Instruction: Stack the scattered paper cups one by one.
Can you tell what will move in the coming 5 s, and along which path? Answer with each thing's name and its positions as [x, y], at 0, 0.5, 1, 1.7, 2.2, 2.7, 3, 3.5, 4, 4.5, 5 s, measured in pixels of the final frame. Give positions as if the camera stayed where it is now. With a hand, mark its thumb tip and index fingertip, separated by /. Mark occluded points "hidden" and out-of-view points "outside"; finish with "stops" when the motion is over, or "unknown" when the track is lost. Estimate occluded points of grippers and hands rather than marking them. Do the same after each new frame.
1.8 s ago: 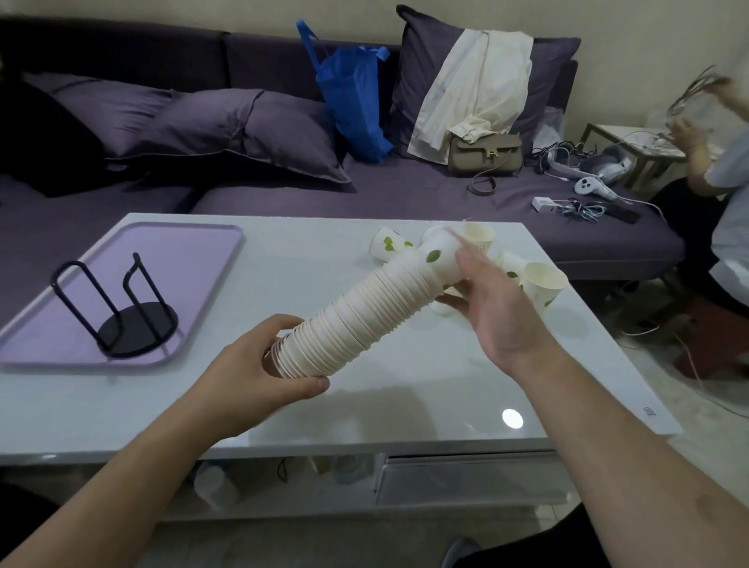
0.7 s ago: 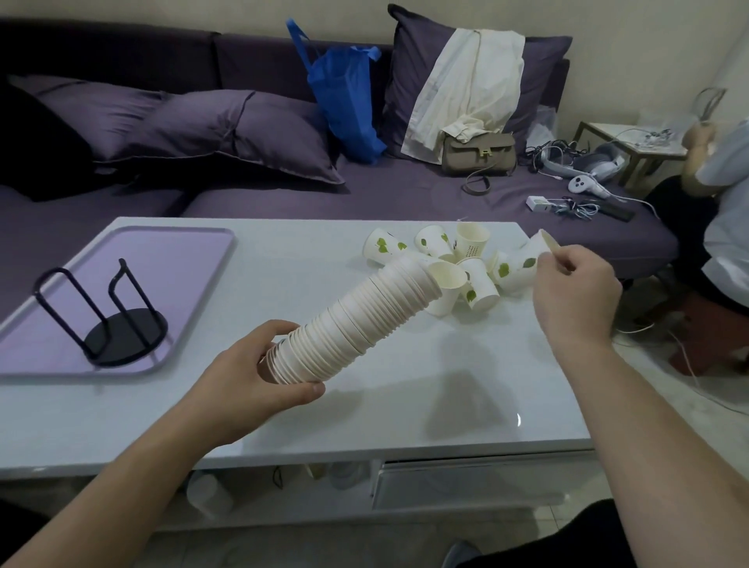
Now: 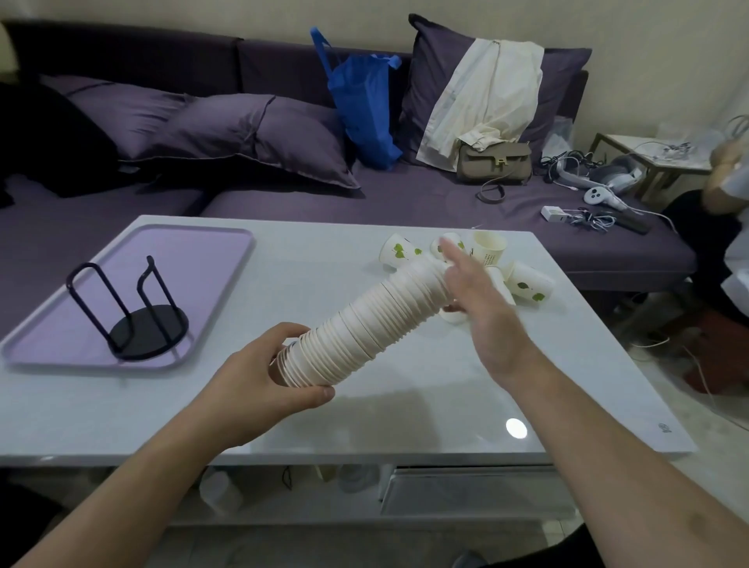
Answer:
tall stack of paper cups: [360, 328] [347, 319] [337, 318] [340, 325] [336, 319] [337, 319] [340, 317] [343, 320] [347, 323] [346, 331] [359, 323]
white paper cup: [453, 312] [449, 290] [438, 251] [414, 272] hidden hidden hidden hidden hidden hidden hidden
leaf-print paper cup: [500, 287] [500, 287] [500, 287] [500, 287] [500, 287] [484, 284] [482, 285] [482, 285] [505, 328] [458, 262] hidden
left hand: [331, 398]/[320, 343] [318, 385]/[305, 332] [307, 385]/[295, 334] [305, 391]/[292, 339] [308, 389]/[296, 337] [307, 386]/[296, 335] [310, 388]/[299, 336] [309, 392]/[299, 337] [315, 393]/[303, 339] [308, 402]/[299, 348] [318, 396]/[307, 340]
right hand: [451, 270]/[435, 244] [453, 310]/[457, 299] [474, 254]/[473, 257] [437, 275]/[433, 274] [416, 268]/[399, 248] [485, 303]/[495, 271] [476, 308]/[493, 260] [477, 302]/[493, 267] [502, 304]/[524, 289] [475, 247]/[461, 240] [473, 250]/[440, 242]

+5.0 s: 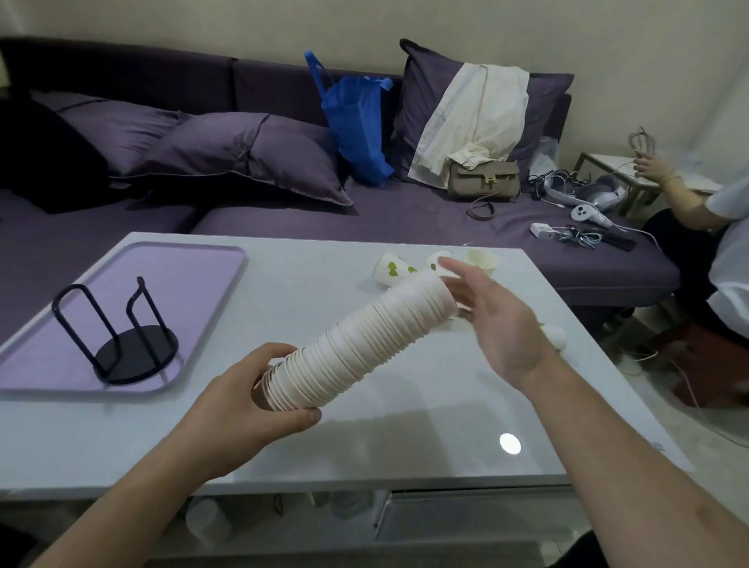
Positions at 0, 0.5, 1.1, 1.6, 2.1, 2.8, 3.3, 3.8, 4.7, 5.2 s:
tall stack of paper cups: [357, 345] [360, 343] [359, 355] [360, 344] [359, 344] [348, 352] [352, 346] [321, 312] [293, 289] [292, 284]
leaf-print paper cup: [552, 337] [527, 351] [472, 289] hidden hidden hidden hidden hidden hidden hidden
leaf-print paper cup: [441, 302] [441, 302] [441, 302] [441, 302] [459, 371] [468, 290] hidden hidden hidden hidden
leaf-print paper cup: [394, 271] [394, 271] [394, 271] [394, 271] [394, 271] [394, 271] [394, 271] [394, 271] [371, 263] [356, 274]
left hand: [315, 422]/[304, 363] [318, 420]/[309, 364] [317, 428]/[308, 370] [317, 422]/[307, 363] [316, 422]/[305, 365] [304, 425]/[294, 367] [305, 425]/[296, 366] [283, 393]/[272, 342] [265, 372]/[251, 326] [263, 362]/[247, 318]
right hand: [470, 273]/[437, 264] [530, 369]/[520, 330] [482, 273]/[466, 274] [484, 345]/[455, 291] [469, 386]/[435, 343] [478, 264]/[463, 265] [443, 269]/[413, 265] [441, 253]/[426, 250] [382, 288]/[389, 268] [365, 278]/[380, 260]

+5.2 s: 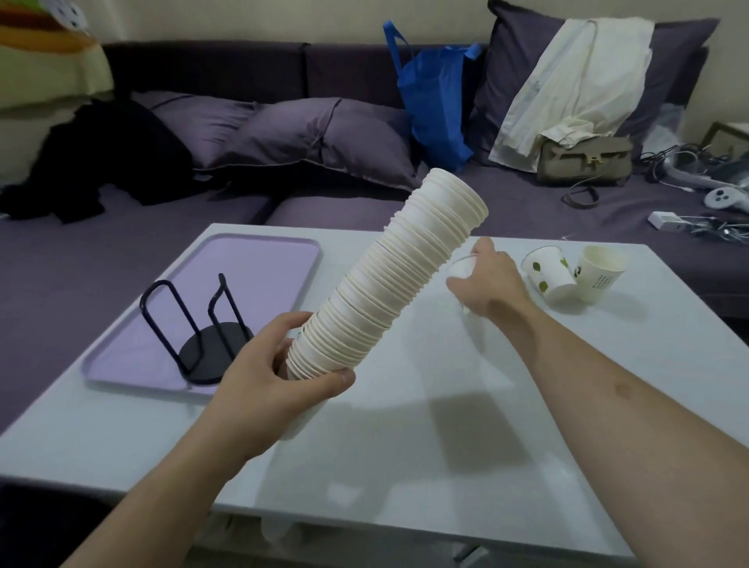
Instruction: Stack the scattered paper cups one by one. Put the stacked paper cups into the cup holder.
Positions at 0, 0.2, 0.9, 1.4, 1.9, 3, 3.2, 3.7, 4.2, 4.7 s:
tall stack of paper cups: [380, 287] [377, 301] [372, 328] [397, 273] [360, 279] [367, 264] [367, 264] [367, 264] [374, 264] [362, 258]
leaf-print paper cup: [463, 279] [504, 230] [473, 242] hidden hidden hidden hidden hidden hidden hidden
leaf-print paper cup: [550, 273] [550, 273] [550, 273] [550, 273] [550, 273] [543, 261] [541, 259] [509, 268] outside [346, 122]
left hand: [349, 381]/[330, 326] [338, 395]/[320, 335] [337, 434]/[321, 369] [393, 380]/[367, 328] [388, 377]/[362, 322] [359, 409]/[332, 365] [363, 414]/[347, 379] [374, 402]/[349, 363] [378, 354]/[343, 247] [380, 346]/[333, 238]
right hand: [454, 277]/[473, 256] [492, 210]/[512, 224] [485, 233]/[453, 217] [431, 166]/[448, 120] [345, 294]/[357, 228] [535, 283]/[547, 250] [532, 284]/[540, 250] [501, 282]/[513, 247] outside [345, 170]/[361, 83]

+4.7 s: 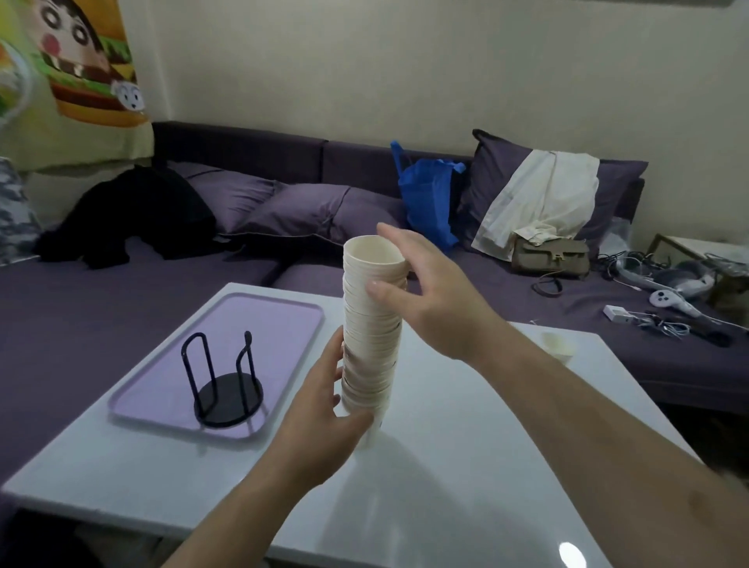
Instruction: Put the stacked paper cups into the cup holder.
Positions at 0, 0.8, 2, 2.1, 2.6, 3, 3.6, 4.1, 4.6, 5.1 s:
tall stack of paper cups: [371, 334] [381, 326] [387, 334] stops
black wire cup holder: [225, 385] [225, 385] [225, 385] [225, 385] [225, 385] [225, 385] [233, 389] [242, 381] [270, 398] [313, 446]
paper cup with printed text: [557, 348] [557, 344] [400, 228] [395, 233] [396, 252] hidden hidden hidden hidden hidden
left hand: [379, 400]/[352, 318] [392, 397]/[379, 352] [386, 374]/[355, 290] [387, 374]/[358, 291] [389, 377]/[364, 293] [276, 364]/[266, 352] [218, 410]/[211, 415] [265, 420]/[217, 376] [283, 451]/[264, 390] [334, 503]/[301, 430]
right hand: [371, 281]/[382, 225] [545, 383]/[546, 373] [407, 237]/[419, 250] [400, 238]/[413, 248] [378, 300]/[414, 216] [390, 404]/[422, 377] [299, 459]/[293, 450] [286, 450]/[283, 428] [286, 447]/[289, 388] [401, 457]/[413, 427]

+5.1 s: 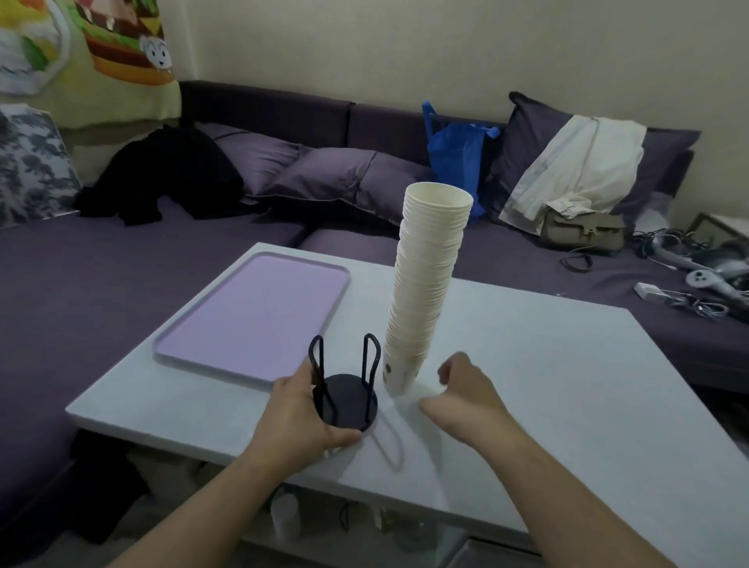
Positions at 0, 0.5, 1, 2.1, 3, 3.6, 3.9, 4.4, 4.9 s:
tall stack of paper cups: [420, 290] [429, 274] [433, 277] [384, 316] [462, 277] [475, 256] [437, 250] [389, 289] [379, 295]
black wire cup holder: [345, 389] [366, 373] [374, 378] stops
left hand: [364, 441]/[333, 376] [381, 426]/[353, 366] [363, 230]/[343, 169] [268, 263]/[290, 267] [346, 339]/[347, 291] [392, 369]/[379, 336] [392, 374]/[375, 343] [384, 382]/[375, 332] [381, 386]/[362, 341]
right hand: [428, 405]/[440, 380] [398, 355]/[418, 329] [445, 350]/[458, 318] [488, 357]/[465, 307] [565, 246]/[585, 217] [535, 196]/[569, 133] [467, 175]/[500, 103] [379, 235]/[387, 165] [366, 241]/[398, 155]

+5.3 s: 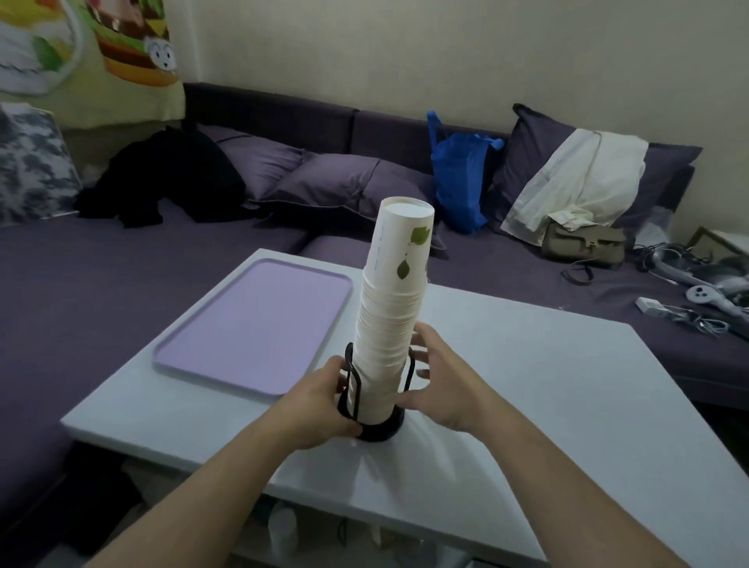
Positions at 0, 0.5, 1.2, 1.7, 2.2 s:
tall stack of paper cups: [389, 316] [385, 308] [287, 254] [265, 263] [265, 263]
black wire cup holder: [376, 405] [374, 399] [280, 345] [262, 348] [263, 349]
left hand: [362, 433]/[355, 373] [357, 424]/[357, 368] [248, 356]/[270, 334] [232, 357]/[255, 334] [233, 356]/[252, 330]
right hand: [392, 400]/[402, 324] [390, 411]/[380, 352] [289, 355]/[293, 308] [270, 357]/[276, 322] [267, 360]/[277, 319]

